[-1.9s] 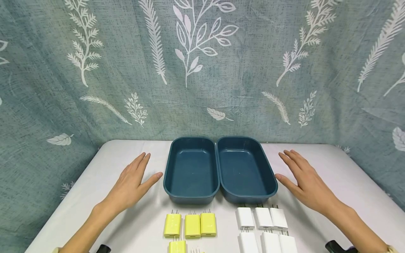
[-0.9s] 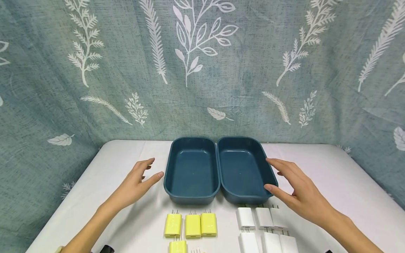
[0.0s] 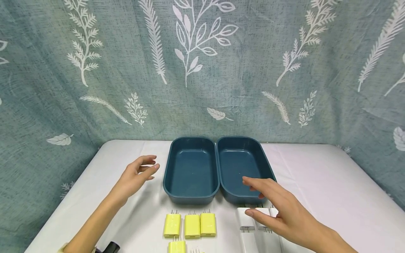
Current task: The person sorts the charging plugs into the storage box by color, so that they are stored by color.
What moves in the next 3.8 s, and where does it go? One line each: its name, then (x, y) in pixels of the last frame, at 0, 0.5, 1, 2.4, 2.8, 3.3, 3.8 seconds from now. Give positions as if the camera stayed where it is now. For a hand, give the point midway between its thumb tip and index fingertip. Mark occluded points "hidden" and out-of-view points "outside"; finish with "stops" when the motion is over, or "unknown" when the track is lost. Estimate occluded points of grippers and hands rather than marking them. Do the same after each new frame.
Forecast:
left hand: (164, 160) (162, 160) (167, 164) (172, 169) stops
right hand: (249, 193) (242, 199) (234, 209) (221, 223) (220, 221) (215, 224) (215, 218)

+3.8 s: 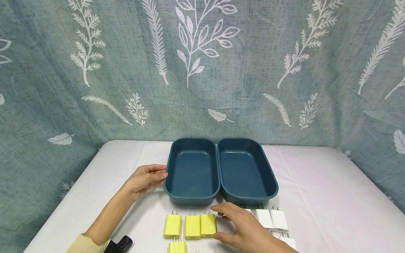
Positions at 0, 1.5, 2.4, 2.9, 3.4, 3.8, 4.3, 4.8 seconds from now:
yellow charging plug: (208, 225) (208, 225) (211, 221) (209, 206) (204, 179) (195, 176) (183, 180) (181, 179)
right hand: (215, 219) (211, 221) (217, 218) (216, 202) (211, 177) (201, 173) (190, 176) (187, 176)

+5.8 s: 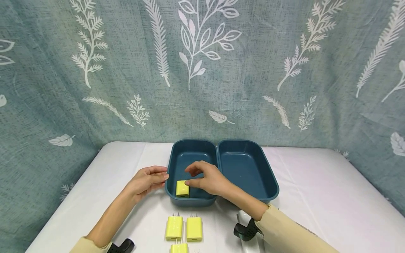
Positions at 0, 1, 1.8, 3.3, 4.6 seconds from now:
yellow charging plug: (194, 228) (194, 228) (194, 228) (195, 229) (199, 200)
right hand: (190, 176) (200, 197) (204, 229) (202, 226) (208, 198)

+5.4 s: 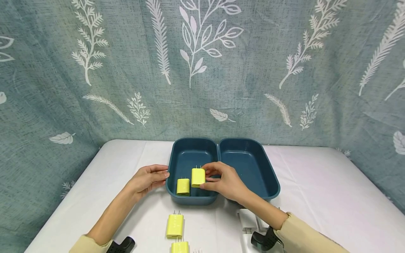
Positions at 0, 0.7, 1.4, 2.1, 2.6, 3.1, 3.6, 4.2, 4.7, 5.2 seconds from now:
yellow charging plug: (198, 177) (194, 181) (198, 187) stops
right hand: (205, 176) (202, 180) (200, 179) (201, 185) (200, 216) (208, 237) (206, 249) outside (204, 252) (207, 246)

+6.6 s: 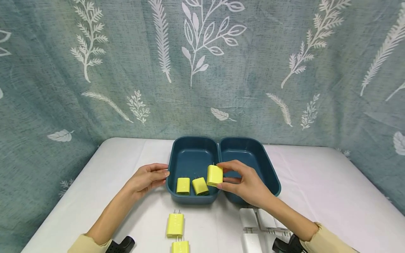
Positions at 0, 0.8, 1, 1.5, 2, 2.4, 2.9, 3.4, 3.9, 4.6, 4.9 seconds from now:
yellow charging plug: (215, 176) (208, 159) (207, 159) (206, 161) (207, 164) (208, 174) stops
right hand: (221, 175) (213, 157) (213, 158) (211, 159) (211, 162) (212, 162) (211, 161) (211, 161) (211, 171) (204, 213) (201, 234)

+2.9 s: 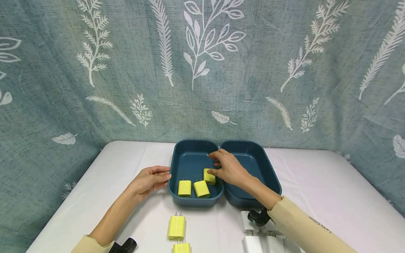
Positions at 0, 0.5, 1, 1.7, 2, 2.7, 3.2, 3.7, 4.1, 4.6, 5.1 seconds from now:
yellow charging plug: (182, 249) (182, 249) (182, 249) (182, 249) (182, 249) (182, 249) (182, 250) (188, 251) (194, 246) (197, 231) (203, 186)
right hand: (212, 163) (212, 163) (212, 173) (206, 214) (202, 235) (192, 248) (191, 247) (196, 248) (201, 242) (204, 224) (210, 184)

